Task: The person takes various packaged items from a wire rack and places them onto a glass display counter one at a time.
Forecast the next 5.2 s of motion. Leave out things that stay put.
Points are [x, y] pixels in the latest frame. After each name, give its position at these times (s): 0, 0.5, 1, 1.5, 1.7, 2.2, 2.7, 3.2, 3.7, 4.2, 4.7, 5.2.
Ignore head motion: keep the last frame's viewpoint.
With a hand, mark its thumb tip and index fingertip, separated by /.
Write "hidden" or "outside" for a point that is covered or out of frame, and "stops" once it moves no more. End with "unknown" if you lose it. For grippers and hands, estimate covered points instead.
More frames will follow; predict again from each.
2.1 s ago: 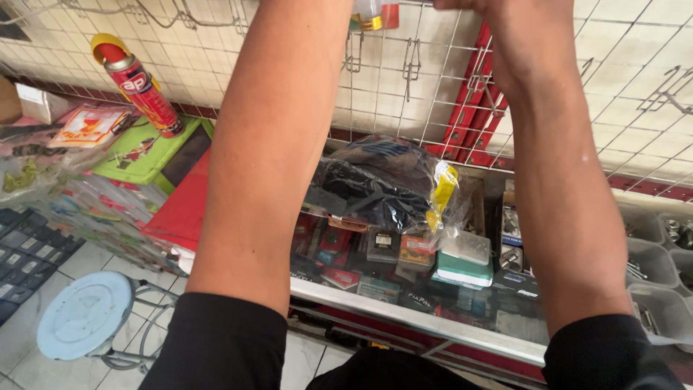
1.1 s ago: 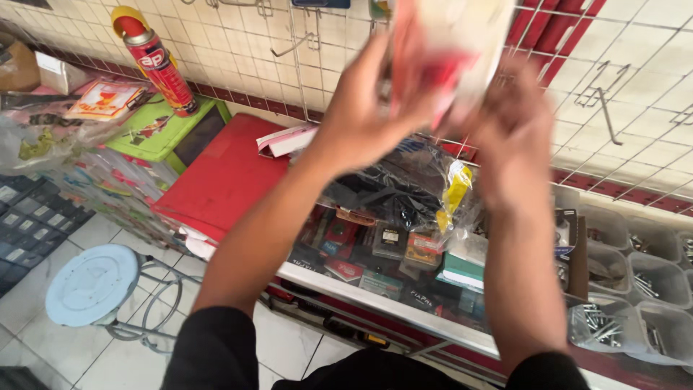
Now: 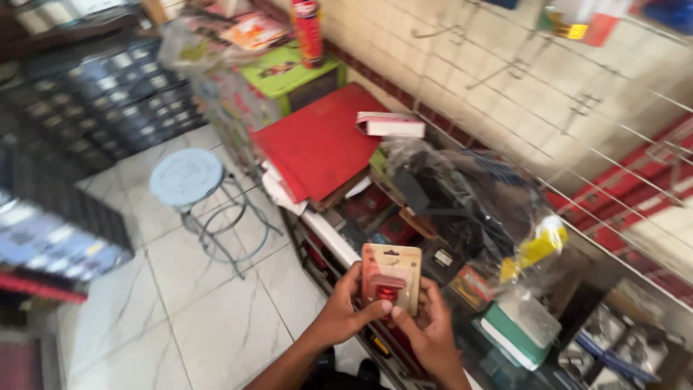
beige blister pack with red part: [390, 280] [342, 321] outside outside outside outside outside hidden hidden hidden hidden hidden
left hand: [387, 303]/[383, 266] [346, 351]/[293, 300] outside outside outside outside outside unknown
right hand: [396, 308]/[404, 279] [357, 345]/[356, 302] outside outside outside outside outside unknown

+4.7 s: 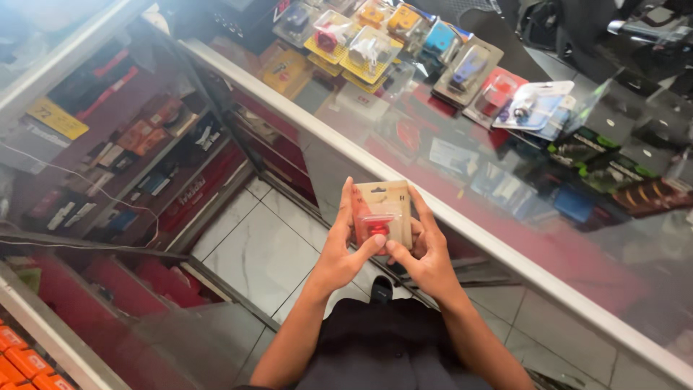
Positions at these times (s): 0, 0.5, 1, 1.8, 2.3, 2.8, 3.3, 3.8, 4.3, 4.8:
beige blister pack with red part: [382, 217] [399, 179] [382, 132] [383, 102] [392, 90] [398, 82] stops
left hand: [381, 238]/[347, 181] [401, 195]/[366, 143] [378, 143]/[357, 87] [351, 124]/[362, 86] [352, 118]/[365, 80] [363, 120]/[367, 83] stops
right hand: [390, 244]/[413, 184] [409, 202]/[432, 148] [385, 152]/[419, 110] [371, 122]/[399, 92] [380, 107]/[407, 80] [388, 98]/[417, 73] [389, 96]/[422, 72] [390, 94]/[422, 69] [388, 95]/[422, 68] [387, 95]/[423, 62]

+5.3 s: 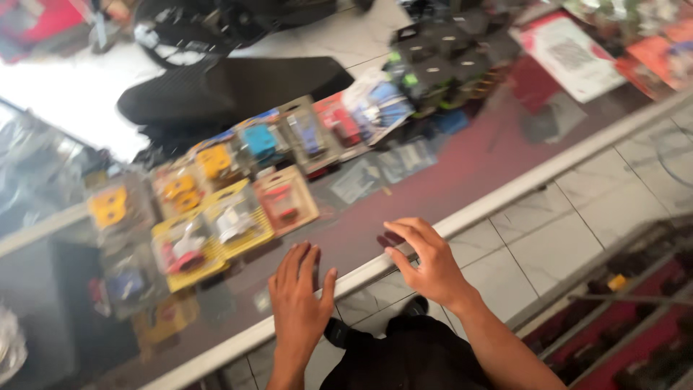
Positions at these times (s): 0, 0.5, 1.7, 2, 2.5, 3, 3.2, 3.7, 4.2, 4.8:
left hand: [331, 272]/[314, 249] [479, 261]/[480, 231] outside outside outside outside outside outside outside outside
right hand: [389, 250]/[386, 225] [511, 262]/[516, 236] outside outside outside outside outside outside outside outside

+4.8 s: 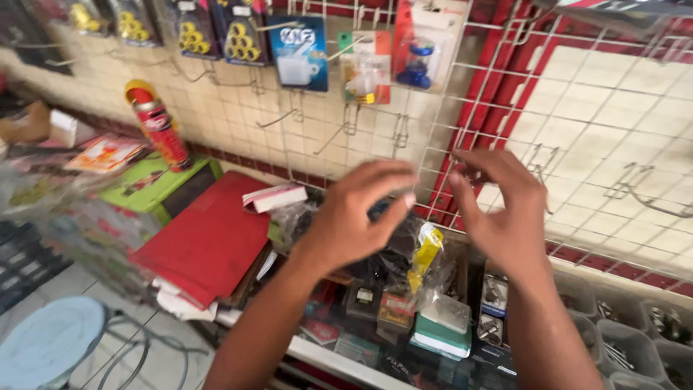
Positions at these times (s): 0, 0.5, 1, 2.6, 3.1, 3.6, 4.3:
beige blister pack with blue part: [428, 46] [428, 46] [427, 43] [424, 46] [433, 31] [426, 77] [417, 311]
left hand: [413, 198]/[417, 176] outside outside unknown
right hand: [456, 175]/[459, 154] [412, 94]/[460, 48] [404, 87]/[457, 50] [418, 67]/[437, 40] [435, 33]/[439, 13] [428, 93]/[446, 53] [427, 341]/[427, 307]

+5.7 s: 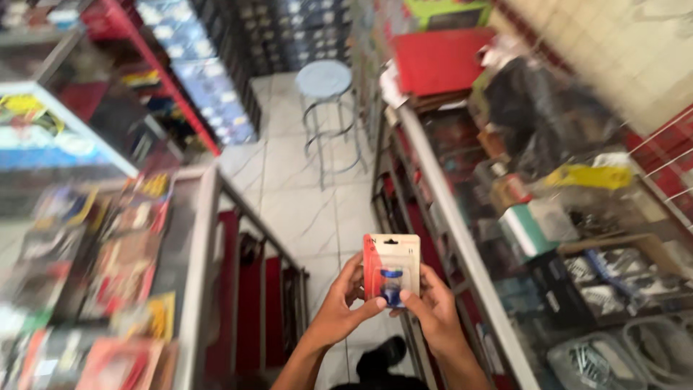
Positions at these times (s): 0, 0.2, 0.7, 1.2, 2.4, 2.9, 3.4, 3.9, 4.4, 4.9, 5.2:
beige blister pack with blue part: [392, 270] [361, 326] outside outside outside outside hidden hidden hidden hidden hidden
left hand: [385, 302]/[373, 254] [357, 364]/[324, 294] outside outside outside outside unknown
right hand: [403, 291]/[401, 263] [376, 347]/[385, 294] outside outside outside outside unknown

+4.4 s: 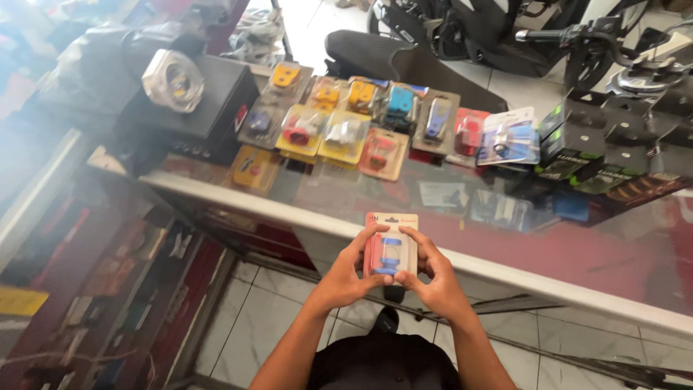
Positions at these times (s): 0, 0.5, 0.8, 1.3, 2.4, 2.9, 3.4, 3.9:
beige blister pack with blue part: [391, 247] [404, 213] [390, 197] [374, 196] [383, 190] [403, 182] [407, 179] [400, 161]
left hand: [393, 283]/[387, 229] [404, 251]/[403, 198] [384, 231]/[386, 176] [367, 228]/[364, 152] [377, 177]/[382, 162] [364, 185]/[377, 176] [377, 200]/[384, 199] [373, 187]/[379, 185]
right hand: [394, 274]/[403, 230] [406, 249]/[419, 200] [390, 234]/[403, 185] [376, 235]/[385, 188] [406, 196]/[401, 173] [433, 179]/[438, 161] [434, 176]/[440, 157] [396, 187]/[421, 158]

